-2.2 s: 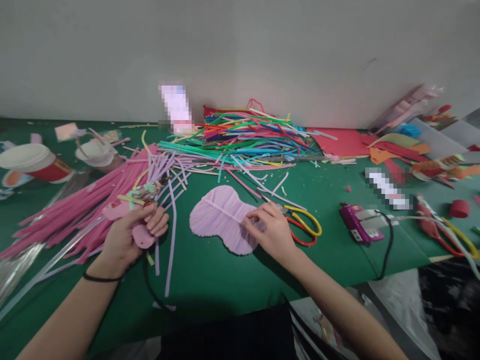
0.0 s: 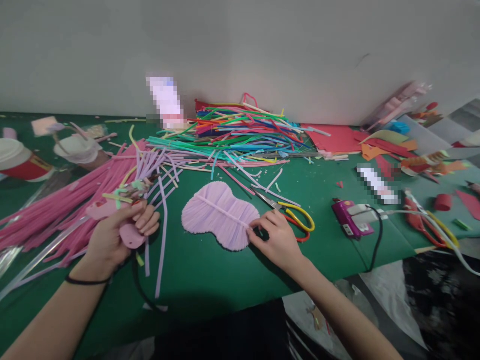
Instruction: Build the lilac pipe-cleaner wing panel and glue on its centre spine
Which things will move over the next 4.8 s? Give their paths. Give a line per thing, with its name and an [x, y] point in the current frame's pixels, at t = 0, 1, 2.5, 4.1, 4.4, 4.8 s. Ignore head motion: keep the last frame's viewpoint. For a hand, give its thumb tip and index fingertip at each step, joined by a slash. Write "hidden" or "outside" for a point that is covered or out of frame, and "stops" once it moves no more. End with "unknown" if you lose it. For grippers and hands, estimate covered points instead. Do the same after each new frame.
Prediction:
lilac pipe-cleaner wing panel: [220, 214] [219, 213] [220, 209] [220, 225] [220, 225] [210, 206]
pink hot glue gun: [121, 212] [121, 211] [120, 212] [215, 191] [222, 175] [264, 166]
right hand: [250, 230]/[251, 230] [249, 226]/[250, 228] [268, 217]/[266, 220] [215, 215]/[217, 191] [226, 200]/[222, 189] [253, 182]/[255, 180]

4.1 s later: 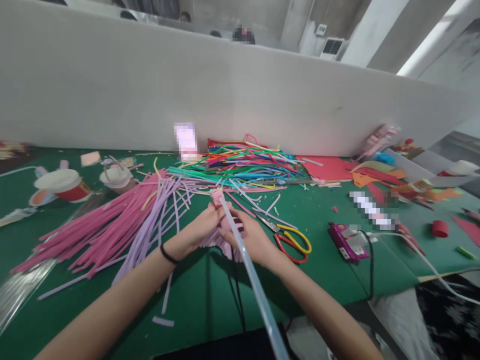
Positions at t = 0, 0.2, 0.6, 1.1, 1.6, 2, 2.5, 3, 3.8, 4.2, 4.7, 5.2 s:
lilac pipe-cleaner wing panel: [223, 240] [223, 240] [219, 224] [224, 230] [207, 229] [195, 233] [222, 246] [221, 240] stops
pink hot glue gun: [223, 212] [229, 199] [263, 192] [286, 196] [272, 206] [233, 218] [239, 226] [246, 236] [245, 236] [246, 235] [250, 234] [247, 236]
right hand: [222, 233]/[224, 212] [232, 220]/[228, 210] [254, 205]/[256, 204] [282, 209]/[292, 208] [271, 217]/[281, 216] [237, 227]/[242, 223] [241, 235]/[247, 229] [248, 248]/[252, 247] [251, 248]/[251, 246] [252, 247]/[252, 245] [254, 245]/[257, 241] [251, 247]/[254, 243]

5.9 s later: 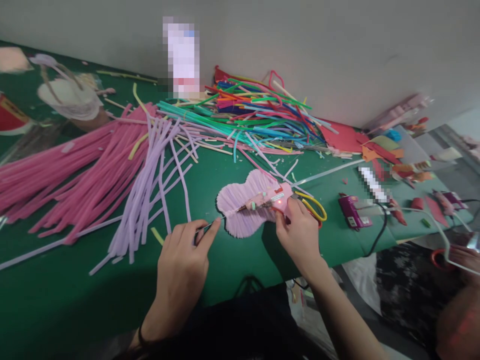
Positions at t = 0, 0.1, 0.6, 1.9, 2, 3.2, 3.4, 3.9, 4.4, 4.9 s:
lilac pipe-cleaner wing panel: [247, 203] [248, 203] [248, 204] [251, 203] [251, 203] [236, 209] stops
pink hot glue gun: [273, 198] [274, 198] [278, 196] [293, 191] [293, 191] [282, 195] [281, 195] [280, 195] [287, 194] [291, 193]
left hand: [202, 236]/[220, 221] [202, 236]/[220, 221] [201, 236]/[220, 221] [200, 235]/[220, 220] [200, 235]/[220, 219] [176, 240]/[195, 224] [175, 240]/[194, 224] [175, 241]/[193, 224] [174, 240]/[192, 223] [169, 241]/[189, 224]
right hand: [281, 212]/[280, 208] [282, 211]/[281, 207] [286, 210]/[285, 204] [301, 207]/[298, 202] [301, 207]/[299, 202] [282, 208]/[292, 198] [282, 208]/[289, 199] [283, 208]/[288, 200] [289, 207]/[294, 199] [294, 206]/[298, 199]

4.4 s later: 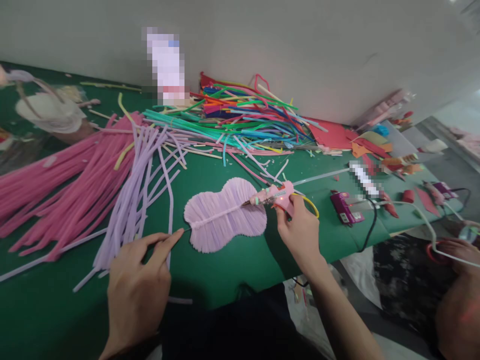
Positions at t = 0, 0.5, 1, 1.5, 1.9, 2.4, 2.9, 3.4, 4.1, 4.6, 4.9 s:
pink hot glue gun: [277, 195] [281, 194] [286, 192] [291, 191] [294, 190] [273, 197] [239, 207] [239, 207] [244, 205] [248, 205] [252, 204]
left hand: [163, 249]/[181, 231] [158, 251]/[179, 232] [155, 251]/[176, 232] [154, 251]/[175, 232] [157, 250]/[176, 231] [169, 250]/[185, 233] [178, 248]/[185, 236] stops
right hand: [280, 207]/[285, 200] [285, 206]/[288, 199] [291, 206]/[293, 199] [295, 205]/[298, 197] [297, 204]/[301, 197] [269, 209]/[282, 199] [246, 219]/[252, 208] [247, 220]/[250, 208] [251, 218]/[255, 208] [256, 217]/[259, 208] [260, 217]/[262, 207]

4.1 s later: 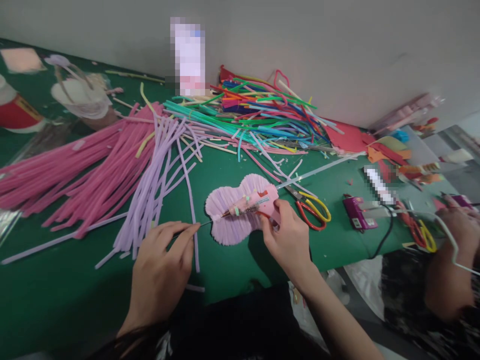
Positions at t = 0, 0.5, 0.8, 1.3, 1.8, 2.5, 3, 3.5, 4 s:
pink hot glue gun: [258, 201] [263, 201] [267, 200] [274, 199] [284, 196] [295, 193] [298, 193] [303, 192] [325, 188]
right hand: [265, 214]/[269, 204] [269, 213]/[273, 205] [273, 214]/[276, 204] [280, 212]/[283, 201] [288, 209]/[291, 200] [295, 207]/[301, 199] [298, 207]/[303, 199] [301, 205]/[309, 197] [314, 200]/[330, 193]

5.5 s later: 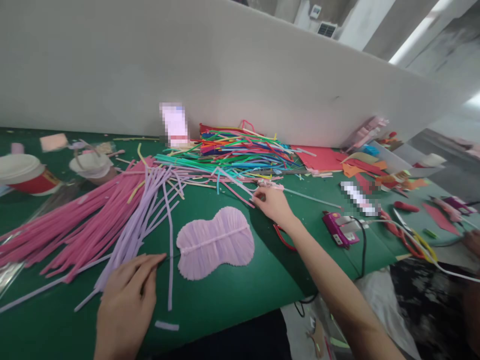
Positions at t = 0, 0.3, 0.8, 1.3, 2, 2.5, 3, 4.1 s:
short lilac pipe cleaner: [236, 182] [192, 221] hidden hidden hidden hidden hidden hidden
lilac pipe cleaner: hidden hidden hidden [132, 230] [135, 228] [190, 203] [216, 227] [215, 238]
left hand: [154, 271]/[163, 256] [157, 253]/[149, 220] [131, 237]/[131, 241] [135, 214]/[132, 220] [144, 213]/[137, 221] [186, 211]/[180, 217] [187, 237]/[183, 240] [164, 259]/[174, 249]
right hand: [255, 198]/[254, 199] [240, 216]/[235, 218] [247, 200]/[245, 200] [243, 197]/[242, 196] [247, 207]/[244, 206] [240, 200]/[234, 186] [250, 228]/[244, 223] [255, 224]/[248, 220]

